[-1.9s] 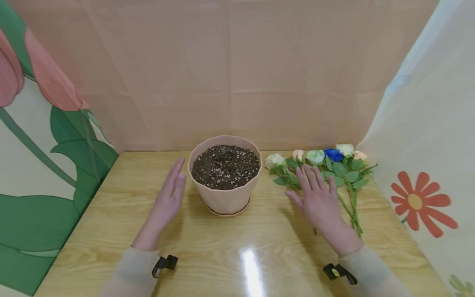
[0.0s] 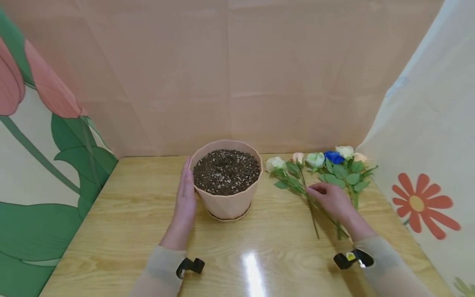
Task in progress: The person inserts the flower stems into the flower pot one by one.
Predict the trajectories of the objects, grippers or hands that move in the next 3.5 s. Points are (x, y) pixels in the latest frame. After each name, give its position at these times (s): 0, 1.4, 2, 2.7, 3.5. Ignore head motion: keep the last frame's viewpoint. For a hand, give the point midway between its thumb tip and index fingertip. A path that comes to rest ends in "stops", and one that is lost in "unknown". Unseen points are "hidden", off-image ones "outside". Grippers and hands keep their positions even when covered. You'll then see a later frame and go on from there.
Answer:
white rose with leafy stem: (292, 182) (290, 180) (292, 154) (301, 114) (281, 74)
right hand: (315, 189) (310, 197) (304, 181) (300, 145) (276, 113)

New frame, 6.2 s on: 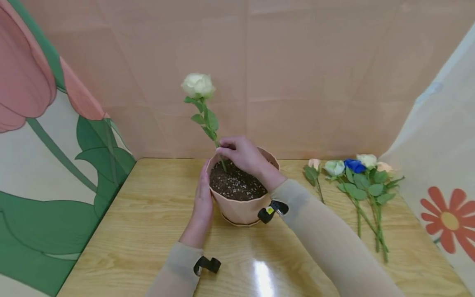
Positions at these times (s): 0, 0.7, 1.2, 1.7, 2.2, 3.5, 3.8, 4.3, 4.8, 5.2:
white rose with leafy stem: (207, 120) (198, 131) (202, 128) (198, 131) stops
right hand: (227, 153) (222, 158) (224, 157) (223, 158) (222, 156) (298, 157) (313, 167) (326, 184) (331, 198) (332, 200)

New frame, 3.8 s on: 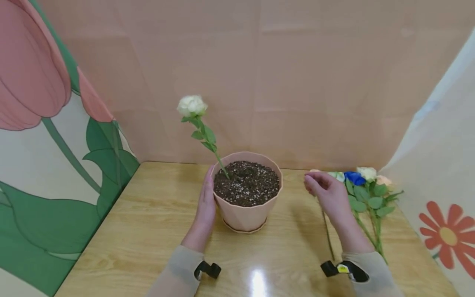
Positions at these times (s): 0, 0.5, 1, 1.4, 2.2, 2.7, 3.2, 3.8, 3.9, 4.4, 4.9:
peach rose with brown stem: (323, 210) (323, 210) (323, 210) (323, 210) (322, 202) (325, 184) (323, 154) (313, 123) (309, 116) (277, 105) (252, 110)
right hand: (314, 176) (327, 193) (331, 208) (332, 210) (333, 211) (331, 192) (327, 165) (313, 137) (309, 133) (279, 122) (255, 126)

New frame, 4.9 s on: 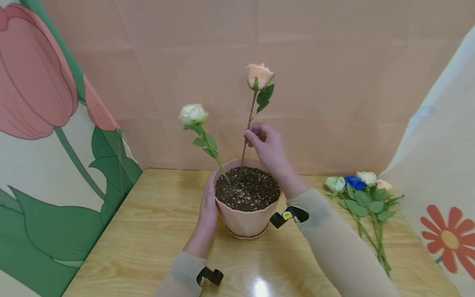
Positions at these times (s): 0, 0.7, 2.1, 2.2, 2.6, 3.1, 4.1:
peach rose with brown stem: (251, 116) (234, 127) (223, 143) (224, 142) (225, 141) (225, 140) (221, 146)
right hand: (255, 132) (240, 143) (236, 159) (236, 160) (236, 159) (237, 157) (230, 169)

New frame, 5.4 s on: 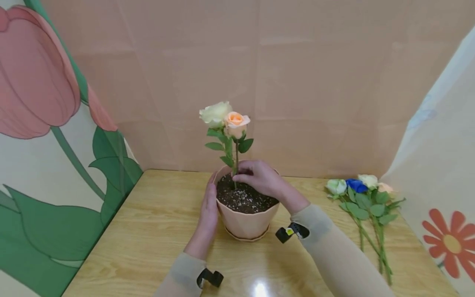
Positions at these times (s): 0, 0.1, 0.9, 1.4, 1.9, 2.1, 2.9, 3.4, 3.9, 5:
pale green rose: (349, 205) (349, 205) (349, 205) (349, 205) (349, 205) (349, 205) (349, 205) (349, 205) (348, 207) (352, 169)
right hand: (241, 178) (240, 179) (243, 167) (284, 159) (329, 180) (343, 191) (368, 218) (370, 222) (367, 223) (354, 186)

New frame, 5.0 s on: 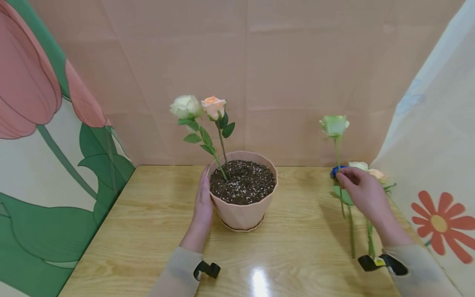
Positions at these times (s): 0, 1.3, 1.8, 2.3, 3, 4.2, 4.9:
pale green rose: (338, 154) (267, 113) (245, 125) (239, 137) (238, 144) stops
right hand: (346, 174) (266, 135) (249, 144) (245, 155) (245, 162) (246, 157) (283, 154)

